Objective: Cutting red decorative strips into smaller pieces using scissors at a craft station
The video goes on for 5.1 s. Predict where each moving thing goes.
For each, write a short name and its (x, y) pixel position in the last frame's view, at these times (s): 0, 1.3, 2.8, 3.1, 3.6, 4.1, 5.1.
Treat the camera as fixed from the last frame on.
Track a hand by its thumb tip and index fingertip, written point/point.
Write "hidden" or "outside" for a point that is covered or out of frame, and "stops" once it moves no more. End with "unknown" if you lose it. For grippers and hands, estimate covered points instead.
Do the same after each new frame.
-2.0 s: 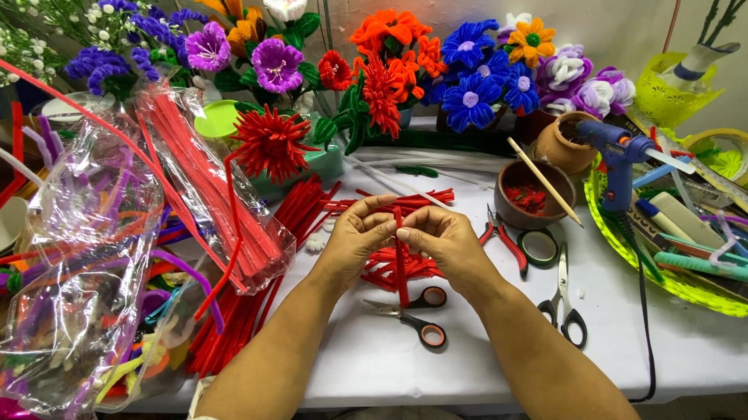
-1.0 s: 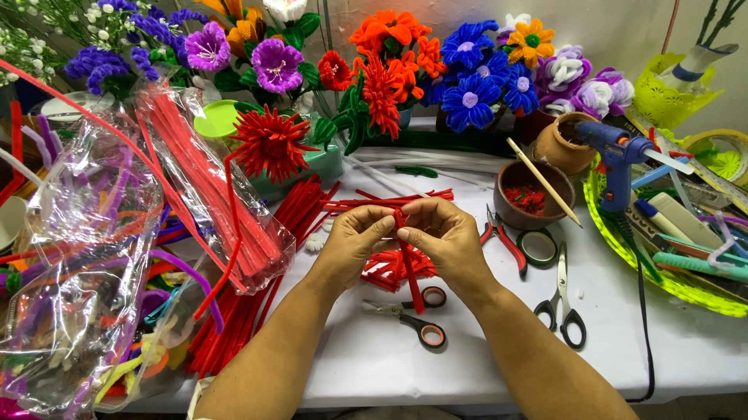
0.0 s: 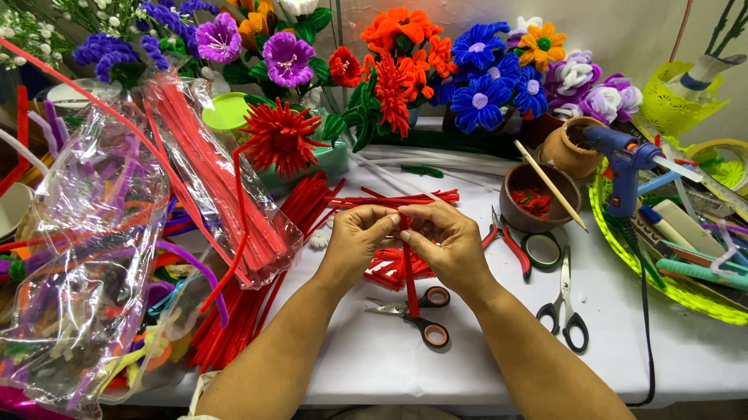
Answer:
black scissors with orange-lined handles: (415, 317) (415, 317) (421, 321) (432, 318) (433, 295) (429, 289) (424, 283)
small bunch of red pipe cleaners: (409, 264) (414, 230) hidden (398, 240) (410, 241) (410, 251) (404, 255)
left hand: (401, 216)/(404, 212) (413, 231)/(415, 223) (396, 231)/(393, 235) (400, 238)/(400, 249) (408, 241)/(406, 253) (414, 255)/(410, 269) (405, 260)/(407, 263)
right hand: (401, 232)/(399, 204) (426, 210)/(432, 204) (436, 334)/(444, 318) (451, 334)/(455, 317) (425, 328)/(449, 336) (420, 311)/(445, 327) (416, 293)/(440, 324)

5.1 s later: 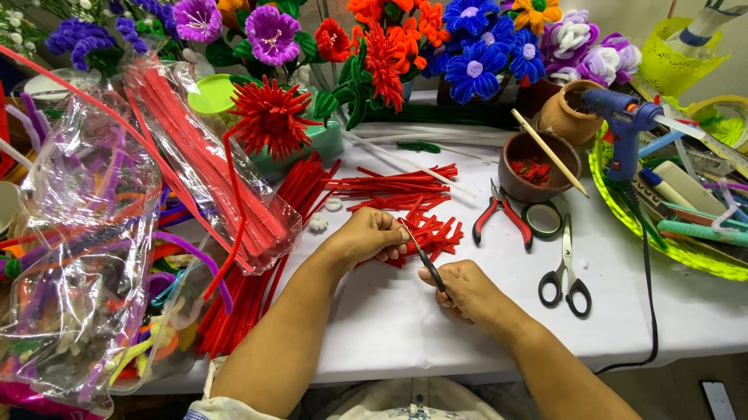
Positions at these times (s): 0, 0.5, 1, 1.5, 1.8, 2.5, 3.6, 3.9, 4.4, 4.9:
black scissors with orange-lined handles: (425, 259) (430, 297) (422, 305) stops
small bunch of red pipe cleaners: (404, 232) (387, 216) (405, 209) (410, 210) (420, 199) (422, 212) (386, 194) (402, 205) (412, 208) (421, 218)
left hand: (405, 237)/(408, 241) (390, 208)/(389, 213) (407, 214)/(406, 191) (415, 219)/(413, 195) (410, 209)/(408, 194) (411, 216)/(418, 212) (387, 187)/(388, 184) (404, 207)/(405, 205) (418, 212)/(420, 208) (420, 228)/(424, 225)
right hand: (418, 270)/(443, 298) (441, 324)/(464, 308) (432, 253)/(421, 250) (417, 213)/(413, 219) (456, 184)/(453, 192) (439, 209)/(434, 215) (422, 221)/(423, 220) (424, 214)/(421, 215) (424, 205)/(415, 204) (429, 221)/(421, 221)

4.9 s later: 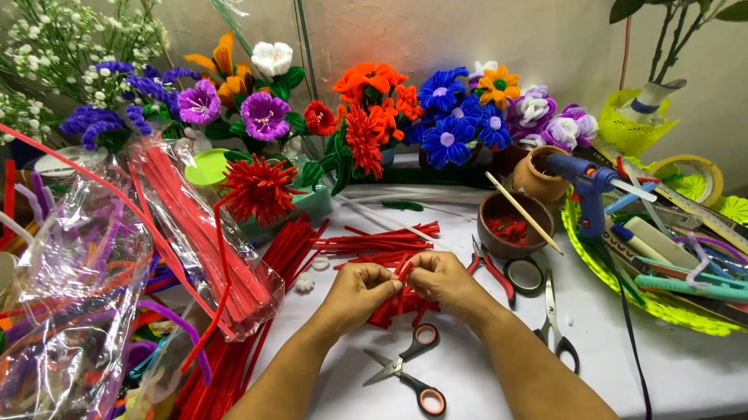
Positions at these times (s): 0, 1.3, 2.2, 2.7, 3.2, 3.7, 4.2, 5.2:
left hand: (400, 288)/(404, 285) (399, 282)/(402, 279) (403, 279)/(405, 281) (406, 279)/(408, 282) (404, 276)/(405, 279) (408, 276)/(410, 281) (398, 268)/(398, 271) (393, 268)/(395, 267)
right hand: (409, 280)/(402, 281) (405, 269)/(406, 272) (412, 253)/(410, 256) (410, 253)/(410, 256) (410, 250)/(408, 251) (411, 251)/(415, 244) (406, 255)/(414, 246) (407, 258)/(404, 259)

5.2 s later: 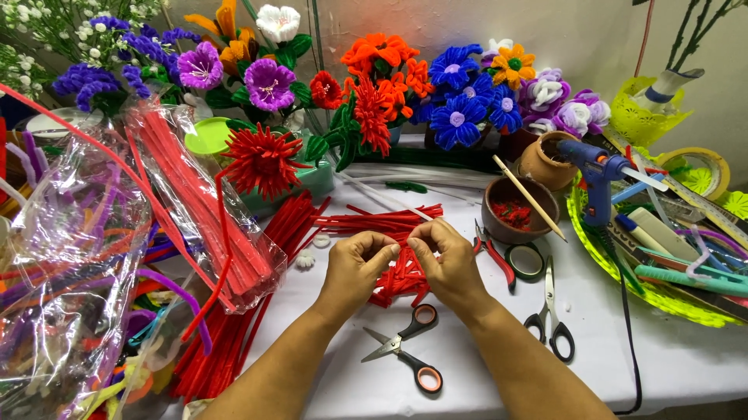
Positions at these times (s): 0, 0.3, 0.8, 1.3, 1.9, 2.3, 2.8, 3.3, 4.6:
small bunch of red pipe cleaners: (400, 250) (401, 246) (405, 238) (407, 236) (403, 239) (404, 238) (404, 247) (402, 251) (385, 259)
left hand: (397, 247)/(399, 247) (394, 237)/(401, 244) (396, 245)/(397, 235) (392, 244)/(395, 235) (388, 245)/(391, 238) (389, 249)/(394, 246) (390, 258)/(393, 257) (389, 258)/(394, 256) (383, 258)/(385, 259)
right hand: (412, 239)/(408, 239) (416, 236)/(412, 239) (428, 226)/(424, 232) (430, 225)/(426, 230) (428, 227)/(423, 230) (425, 226)/(422, 230) (423, 233)/(419, 236) (423, 235)/(418, 237) (434, 369)/(435, 348)

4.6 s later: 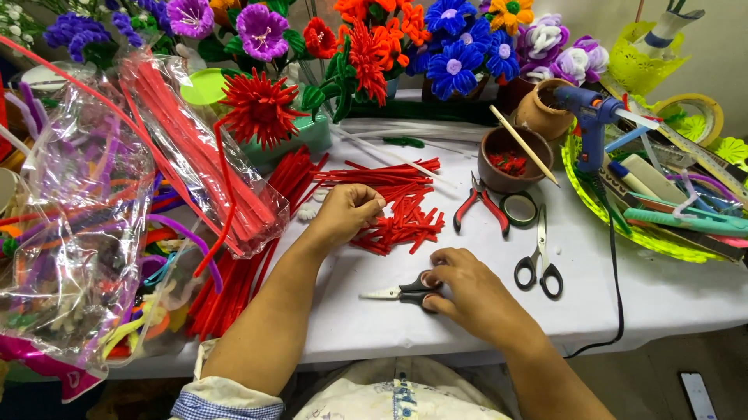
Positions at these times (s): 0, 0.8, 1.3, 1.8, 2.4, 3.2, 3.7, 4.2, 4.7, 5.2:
black scissors with orange-lined handles: (406, 293) (427, 243) (410, 244) (410, 244) (415, 240) (401, 280) stops
small bunch of red pipe cleaners: hidden hidden hidden hidden hidden hidden hidden (382, 184) (354, 181) (358, 182)
left hand: (381, 205)/(384, 206) (385, 201)/(388, 202) (391, 213)/(391, 216) (391, 220)/(394, 222) (381, 207)/(385, 206) (385, 220)/(387, 213) (384, 219)/(385, 213) (373, 181)/(379, 183) (344, 168)/(352, 167) (350, 171)/(356, 170)
right hand: (431, 304)/(432, 286) (426, 275)/(438, 272) (401, 260)/(410, 268) (398, 251)/(418, 273) (407, 252)/(421, 271) (409, 203)/(403, 203) (403, 172)/(401, 173) (398, 182)/(394, 178) (385, 182)/(387, 176) (390, 172)/(390, 171)

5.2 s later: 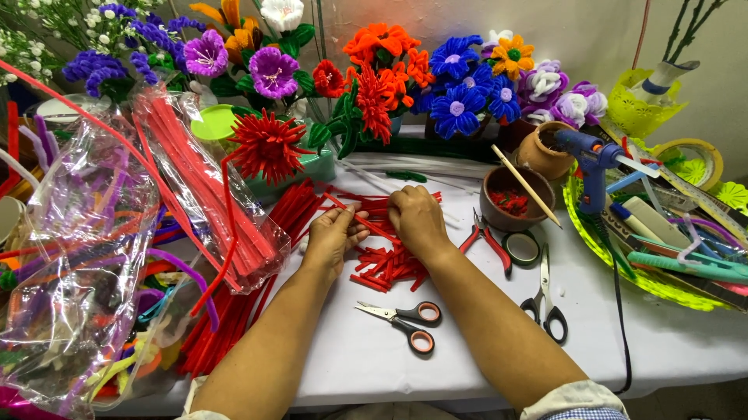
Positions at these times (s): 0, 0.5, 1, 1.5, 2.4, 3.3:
small bunch of red pipe cleaners: (360, 218) (357, 207) (356, 206) (354, 208) (353, 209) (402, 261)
left hand: (353, 207)/(359, 206) (347, 201)/(358, 195) (343, 200)/(355, 194) (341, 201)/(353, 194) (342, 197)/(349, 195) (400, 238)/(407, 245)
right hand: (392, 209)/(392, 208) (394, 229)/(389, 227) (395, 226)/(389, 224) (392, 228)/(386, 227) (392, 238)/(388, 225) (399, 211)/(402, 213)

